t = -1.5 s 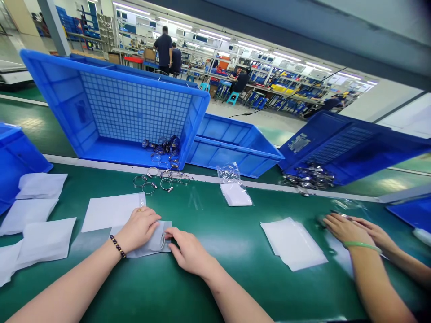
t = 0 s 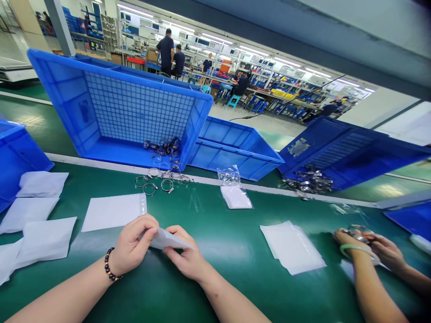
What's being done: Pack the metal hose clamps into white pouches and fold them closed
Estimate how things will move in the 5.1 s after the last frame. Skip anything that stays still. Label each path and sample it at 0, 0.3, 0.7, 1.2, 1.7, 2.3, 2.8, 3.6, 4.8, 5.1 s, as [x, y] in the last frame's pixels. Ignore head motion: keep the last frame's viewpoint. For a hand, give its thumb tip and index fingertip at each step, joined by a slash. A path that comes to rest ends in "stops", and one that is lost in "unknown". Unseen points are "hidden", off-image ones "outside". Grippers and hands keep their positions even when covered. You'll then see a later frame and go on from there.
white pouch: [164, 239] [159, 252] [165, 235] [162, 249] [161, 248] [157, 252] [158, 251] [162, 244] stops
clear adhesive backing strip: hidden hidden hidden hidden hidden hidden [161, 213] [188, 201] [202, 187] [191, 195]
left hand: [153, 231]/[157, 237] [157, 217]/[153, 226] [165, 237]/[166, 219] [164, 230]/[165, 227] [160, 218]/[157, 219] [156, 219]/[156, 220] [155, 223]/[159, 220] [156, 223]/[160, 213] [156, 221]/[159, 215] [156, 216]/[154, 217]
right hand: [166, 252]/[164, 247] [173, 249]/[164, 242] [174, 236]/[168, 228] [173, 234]/[170, 228] [184, 221]/[185, 214] [155, 214]/[154, 214] [166, 207]/[164, 211] [196, 194]/[193, 196] [204, 183]/[200, 181] [196, 198]/[193, 200]

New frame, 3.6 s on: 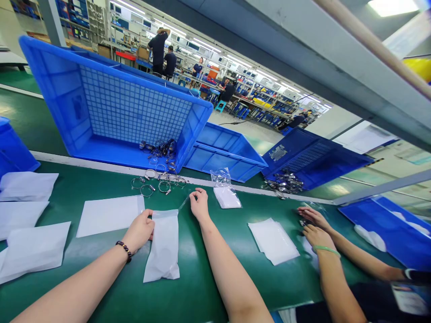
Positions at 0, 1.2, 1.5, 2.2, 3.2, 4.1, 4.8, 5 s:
clear adhesive backing strip: [185, 202] [199, 189] [190, 196] [190, 196] [190, 196] [190, 196] hidden hidden
left hand: [156, 225]/[159, 215] [157, 223]/[158, 217] [156, 218]/[154, 220] [161, 215]/[154, 218] [154, 246]/[155, 252] [157, 236]/[145, 242] [158, 253]/[148, 255] [158, 251]/[150, 253]
right hand: [193, 195]/[190, 198] [201, 184]/[197, 183] [195, 200]/[191, 201] [176, 219]/[181, 220] [189, 247]/[183, 250] [188, 243]/[189, 249] [188, 262]/[193, 266] [188, 260]/[193, 265]

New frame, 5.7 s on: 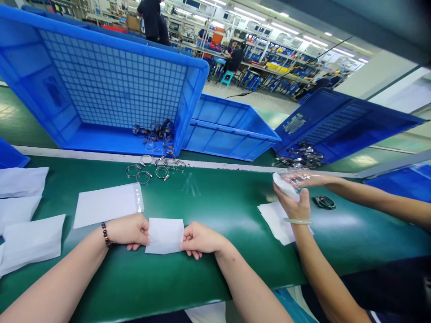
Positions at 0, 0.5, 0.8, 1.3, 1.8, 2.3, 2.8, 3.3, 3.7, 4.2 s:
left hand: [149, 243]/[142, 245] [149, 242]/[144, 245] [148, 240]/[143, 242] [148, 238]/[142, 240] [144, 240]/[140, 238] [150, 238]/[141, 235] [157, 245]/[142, 236] [156, 240]/[144, 235] [145, 231]/[143, 233] [144, 237]/[149, 232]
right hand: [182, 249]/[187, 252] [181, 248]/[186, 250] [180, 246]/[186, 249] [179, 244]/[184, 247] [185, 244]/[186, 243] [175, 245]/[185, 243] [175, 250]/[186, 243] [174, 244]/[183, 243] [182, 237]/[183, 238] [181, 238]/[180, 237]

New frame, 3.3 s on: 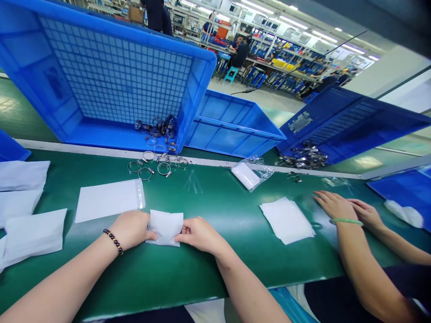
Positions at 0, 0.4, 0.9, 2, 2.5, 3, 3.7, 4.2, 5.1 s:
white pouch: [165, 228] [164, 226] [164, 226] [147, 244] [51, 228] [40, 186] [49, 181] stops
left hand: [157, 236]/[145, 231] [146, 227]/[144, 228] [145, 232]/[150, 228] [128, 258]/[122, 263] [35, 216]/[23, 220] [22, 170]/[22, 161] [122, 198]/[117, 181] [170, 235]/[163, 240] [164, 230]/[164, 234]
right hand: [175, 241]/[184, 239] [183, 233]/[184, 234] [182, 235]/[182, 233] [185, 222]/[187, 223] [184, 223]/[187, 226] [184, 222]/[187, 224] [185, 221]/[186, 223] [185, 205]/[181, 208] [147, 182]/[144, 183]

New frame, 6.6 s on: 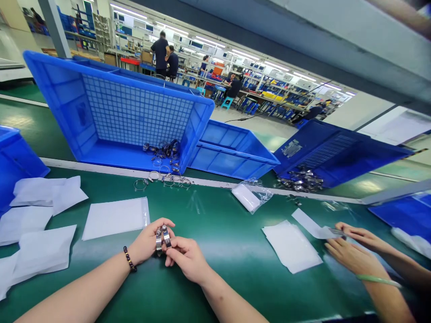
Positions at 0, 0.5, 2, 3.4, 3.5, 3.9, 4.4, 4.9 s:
bunch of metal hose clamps: [163, 238] [164, 236] [182, 222] [175, 239] [175, 241] [175, 247] [175, 255] hidden
white pouch: [116, 217] [116, 217] [115, 216] [139, 231] [140, 232] [144, 256] [147, 259] [147, 262]
left hand: [171, 238]/[174, 229] [171, 231]/[171, 231] [143, 212]/[141, 218] [156, 240]/[156, 247] [158, 242]/[159, 248] [169, 239]/[170, 243] [169, 239]/[169, 242] [169, 244]/[168, 249]
right hand: [166, 250]/[164, 256] [166, 249]/[163, 245] [182, 233]/[181, 235] [183, 250]/[181, 253] [182, 252]/[182, 256] [179, 263]/[177, 270] [180, 256]/[177, 258] [181, 270]/[173, 267]

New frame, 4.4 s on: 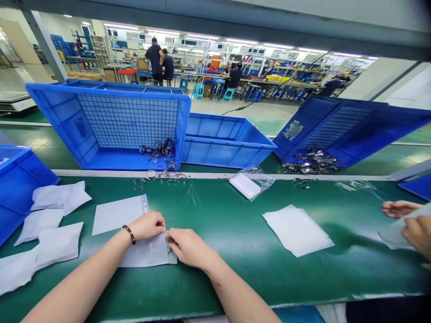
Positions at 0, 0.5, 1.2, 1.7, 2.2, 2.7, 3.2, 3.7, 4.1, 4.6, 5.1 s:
white pouch: [148, 250] [147, 254] [162, 229] [165, 223] [163, 239] [162, 235] [160, 246] [160, 244] [157, 252] stops
left hand: [164, 230]/[164, 232] [163, 234]/[163, 238] [152, 217]/[151, 226] [150, 209]/[150, 213] [156, 210]/[153, 219] [160, 227]/[160, 223] [160, 223]/[158, 220] [157, 219]/[156, 221] [156, 220]/[157, 222] [155, 224]/[158, 223] [156, 223]/[159, 223]
right hand: [173, 244]/[170, 244] [173, 254]/[164, 252] [166, 242]/[175, 210] [183, 229]/[181, 231] [172, 226]/[172, 226] [169, 230]/[174, 226] [174, 229]/[180, 227] [180, 215]/[176, 217] [155, 218]/[155, 219] [165, 210]/[162, 215] [159, 217]/[156, 218]

